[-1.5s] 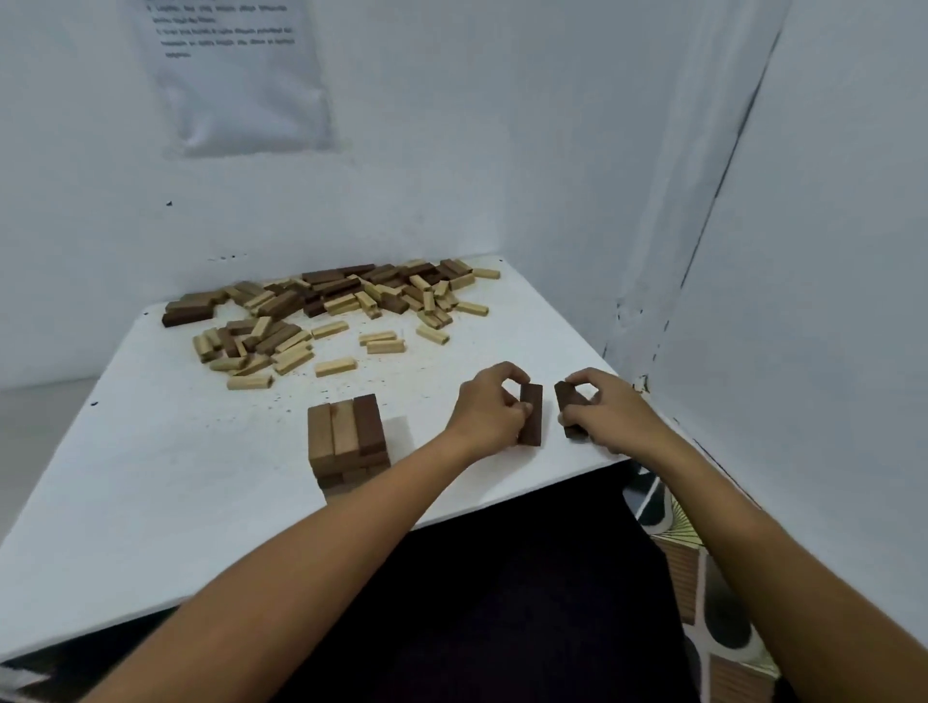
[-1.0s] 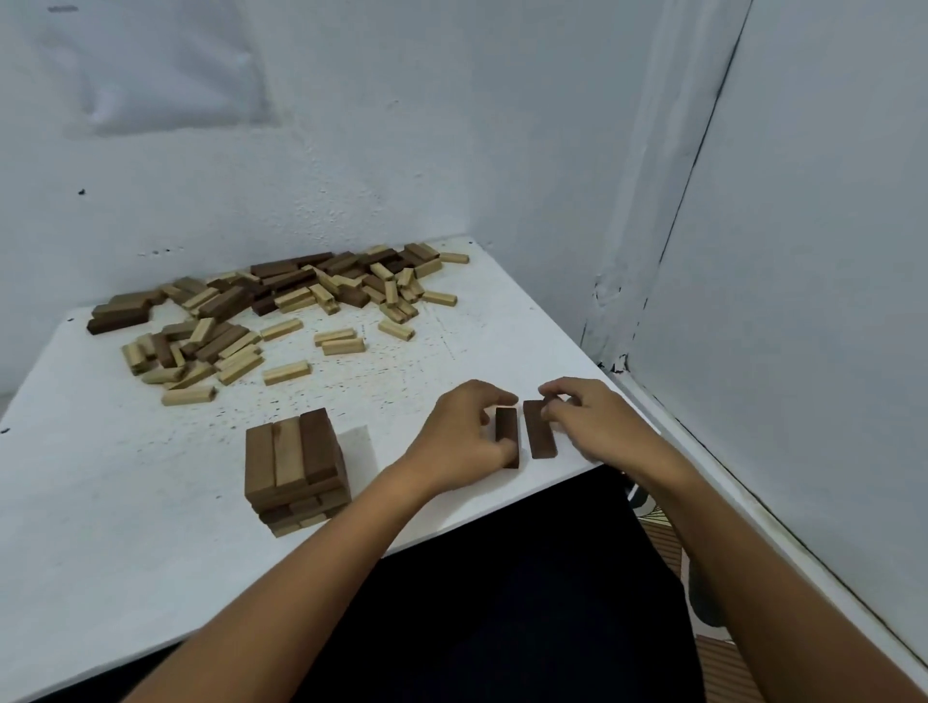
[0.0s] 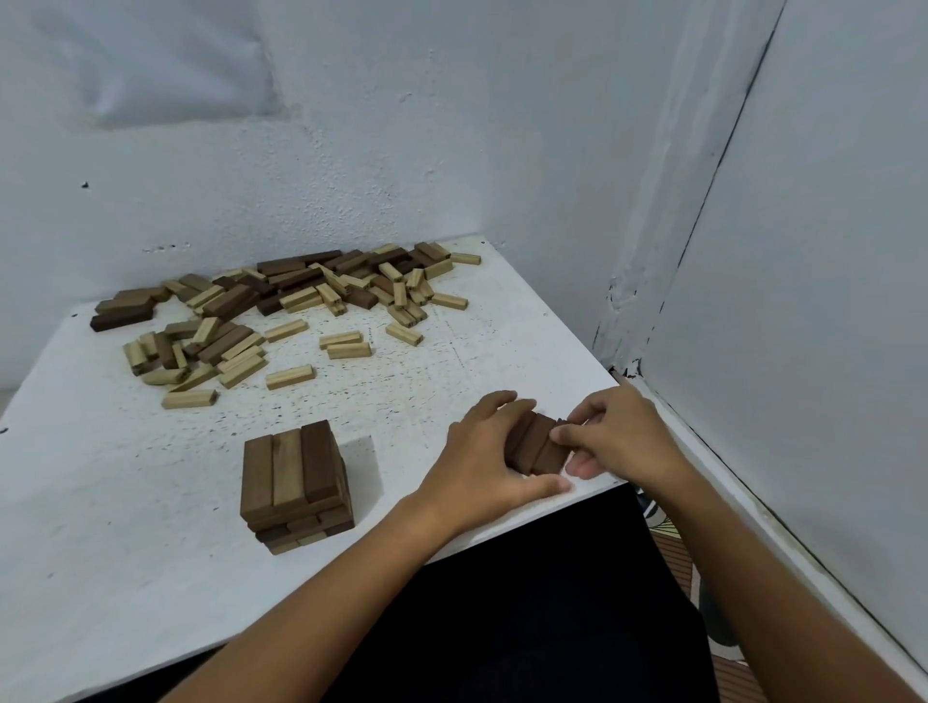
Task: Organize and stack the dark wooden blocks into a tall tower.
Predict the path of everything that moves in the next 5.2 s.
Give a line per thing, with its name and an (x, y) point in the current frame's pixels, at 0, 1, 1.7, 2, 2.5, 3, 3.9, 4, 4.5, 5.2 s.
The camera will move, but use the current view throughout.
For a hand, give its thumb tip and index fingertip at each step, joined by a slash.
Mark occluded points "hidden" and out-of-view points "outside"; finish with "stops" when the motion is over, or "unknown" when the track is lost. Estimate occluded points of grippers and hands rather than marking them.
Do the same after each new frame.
dark brown wooden block: (518, 433) (520, 427) (519, 427) (521, 428) (530, 390) (379, 349) (286, 428) (289, 428) (285, 429) (280, 431)
dark brown wooden block: (534, 444) (524, 446) (522, 445) (523, 448) (534, 409) (379, 370) (286, 451) stops
dark brown wooden block: (554, 452) (527, 469) (524, 468) (526, 469) (538, 431) (379, 395) (283, 479) stops
left hand: (572, 483)/(535, 400) (472, 376)/(475, 353) (514, 484)/(508, 389) (517, 475)/(505, 394) (526, 441)/(511, 361) (368, 417)/(358, 333) (268, 501)/(264, 415) (271, 500)/(264, 415) (269, 501)/(265, 415) (191, 368)/(177, 350)
right hand: (554, 436)/(568, 435) (584, 380)/(557, 350) (545, 482)/(532, 400) (541, 486)/(527, 404) (555, 449)/(537, 374) (399, 412)/(383, 334) (311, 486)/(283, 409) (310, 485)/(284, 411) (305, 488)/(278, 411) (280, 341)/(275, 324)

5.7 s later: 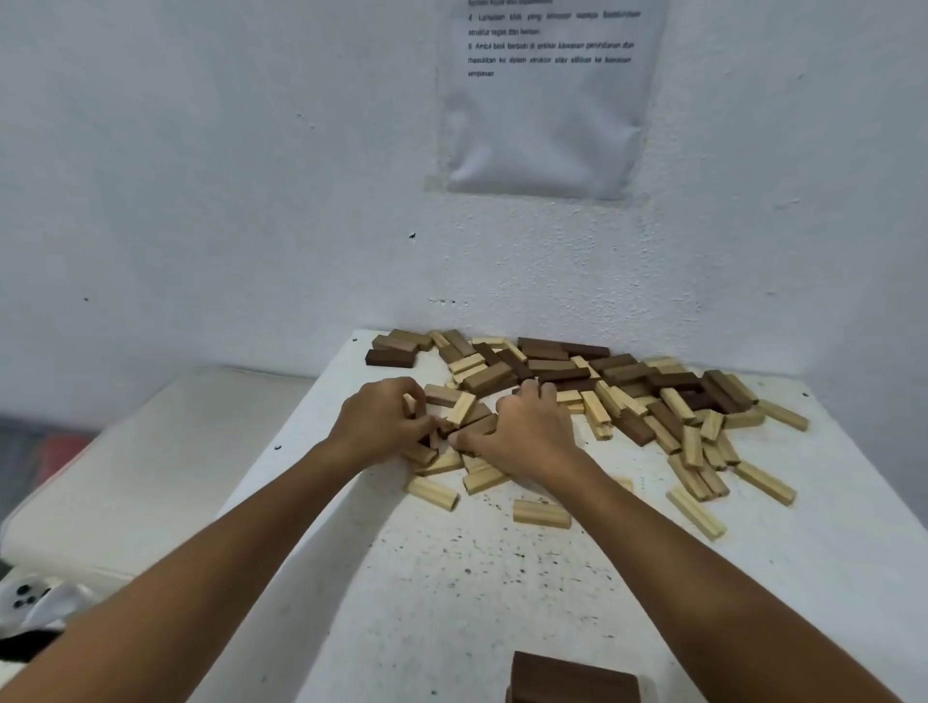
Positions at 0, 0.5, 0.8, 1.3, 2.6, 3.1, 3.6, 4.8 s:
medium brown wooden block: (413, 420) (425, 400) (422, 393) (434, 413) outside outside outside outside
medium brown wooden block: (473, 432) (484, 381) (514, 341) (502, 371) outside outside outside outside
left hand: (436, 416)/(423, 407) (434, 390)/(415, 379) (418, 396)/(418, 354) (422, 421)/(440, 380) outside outside outside outside
right hand: (448, 434)/(500, 420) (471, 387)/(490, 388) (497, 350)/(495, 335) (482, 389)/(492, 371) outside outside outside outside

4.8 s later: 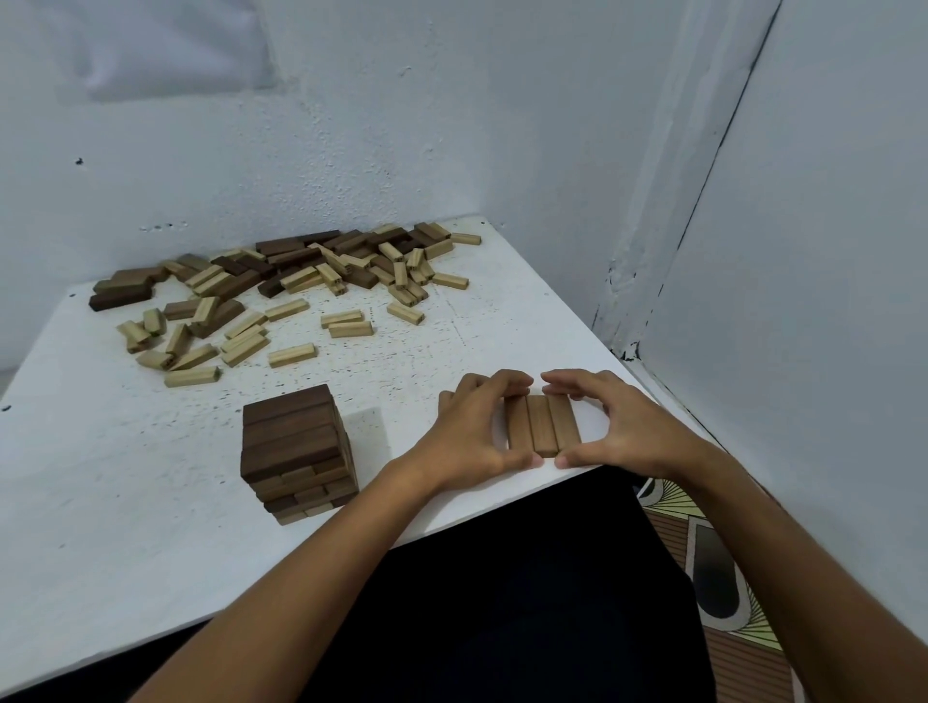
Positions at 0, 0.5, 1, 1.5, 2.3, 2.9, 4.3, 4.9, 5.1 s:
medium brown wooden block: (519, 426) (517, 429) (522, 415) (382, 361) (253, 420) stops
medium brown wooden block: (542, 425) (541, 427) (547, 413) (411, 354) (284, 410) stops
medium brown wooden block: (564, 422) (564, 426) (572, 410) (442, 346) (318, 398) (317, 405) stops
left hand: (541, 456)/(532, 380) (544, 462)/(532, 390) (547, 450)/(530, 376) (418, 397)/(392, 308) (276, 457)/(258, 374) (279, 462)/(262, 375) (254, 432)/(243, 353) (191, 315)/(205, 309) (164, 308)/(190, 294)
right hand: (552, 461)/(540, 372) (547, 464)/(537, 377) (556, 452)/(543, 369) (422, 398)/(400, 305) (294, 453)/(264, 366) (289, 457)/(259, 373) (283, 406)/(264, 346) (267, 270)/(267, 264) (275, 277)/(262, 273)

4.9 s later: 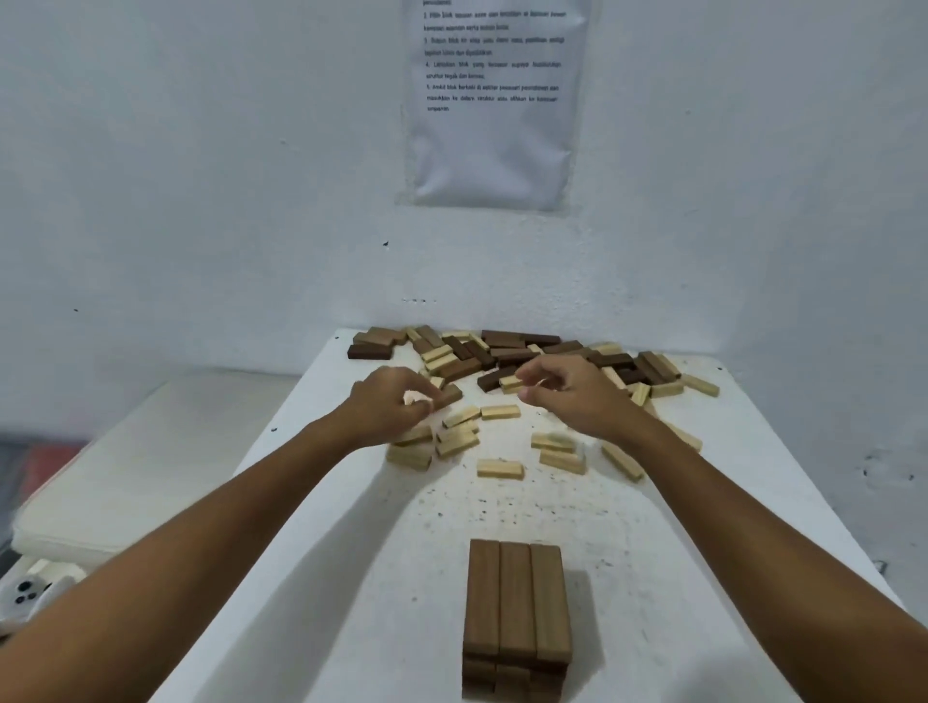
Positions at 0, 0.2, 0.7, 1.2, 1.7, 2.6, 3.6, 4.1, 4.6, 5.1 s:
medium brown wooden block: (413, 380) (413, 378) (413, 372) (406, 348) (439, 362) (812, 634) outside (774, 691) (807, 692) (811, 701)
medium brown wooden block: (445, 397) (445, 397) (445, 397) (437, 396) (496, 383) (881, 629) outside outside outside outside
dark brown wooden block: (493, 378) (493, 378) (486, 377) (462, 378) (529, 352) hidden outside outside outside outside
left hand: (430, 401)/(441, 396) (405, 379)/(425, 370) (422, 382)/(430, 373) (405, 360)/(405, 332) (445, 372)/(446, 338) (829, 640)/(816, 572) outside/(796, 658) outside/(805, 625) outside/(834, 622) (753, 615)/(738, 546)
right hand: (513, 387)/(512, 379) (502, 378)/(491, 370) (482, 382)/(476, 369) (448, 399)/(448, 386) (511, 380)/(505, 361) (914, 611)/(890, 570) (820, 676)/(831, 678) outside/(843, 698) outside outside/(846, 579)

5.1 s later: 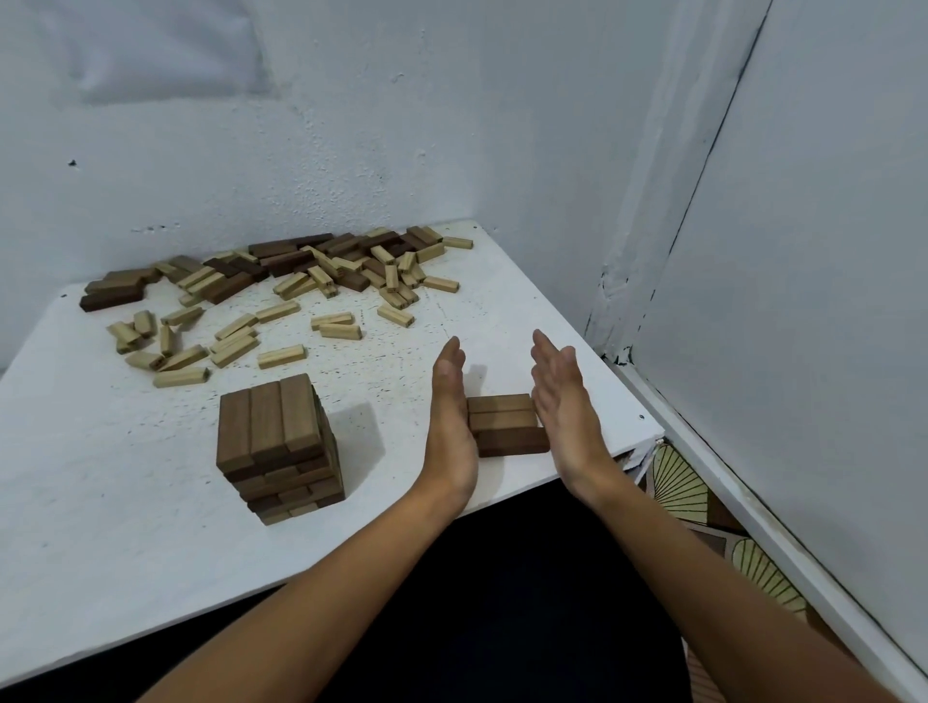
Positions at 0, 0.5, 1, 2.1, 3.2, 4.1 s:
left hand: (449, 361)/(460, 333) (501, 439)/(496, 367) (494, 449)/(489, 391) (436, 345)/(442, 325) (492, 450)/(477, 373) (445, 362)/(441, 335)
right hand: (562, 337)/(530, 328) (528, 400)/(513, 364) (526, 449)/(508, 379) (576, 347)/(541, 324) (544, 425)/(522, 360) (573, 350)/(533, 314)

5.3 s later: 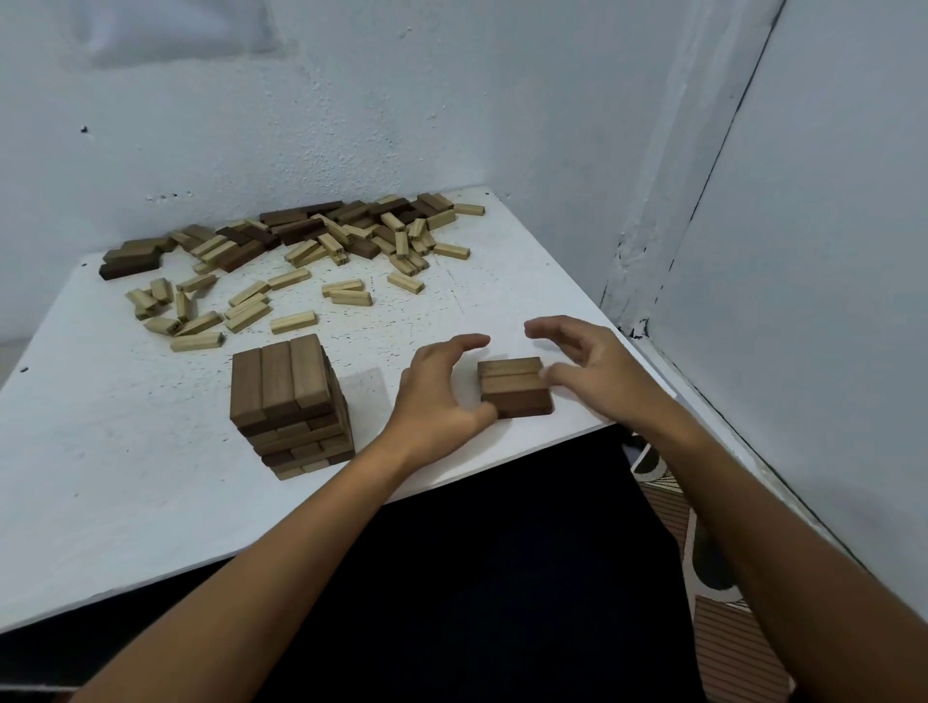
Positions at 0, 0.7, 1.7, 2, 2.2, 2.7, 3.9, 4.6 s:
medium brown wooden block: (510, 367) (512, 368) (329, 290) (263, 321) (254, 331) (259, 339) (251, 341) (251, 341)
medium brown wooden block: (513, 383) (516, 384) (331, 310) (264, 340) (253, 350) (256, 358) stops
dark brown wooden block: (518, 403) (517, 403) (336, 335) (269, 362) (258, 373) (260, 380) stops
left hand: (496, 403)/(492, 338) (504, 416)/(490, 348) (321, 358)/(320, 279) (256, 388)/(252, 310) (245, 398)/(239, 319) (247, 405)/(244, 322) (170, 367)/(214, 314) (165, 372)/(216, 315)
right hand: (538, 376)/(519, 330) (533, 417)/(518, 343) (361, 351)/(340, 265) (301, 377)/(272, 295) (289, 387)/(262, 307) (291, 395)/(263, 315) (289, 319)/(307, 290) (273, 330)/(304, 290)

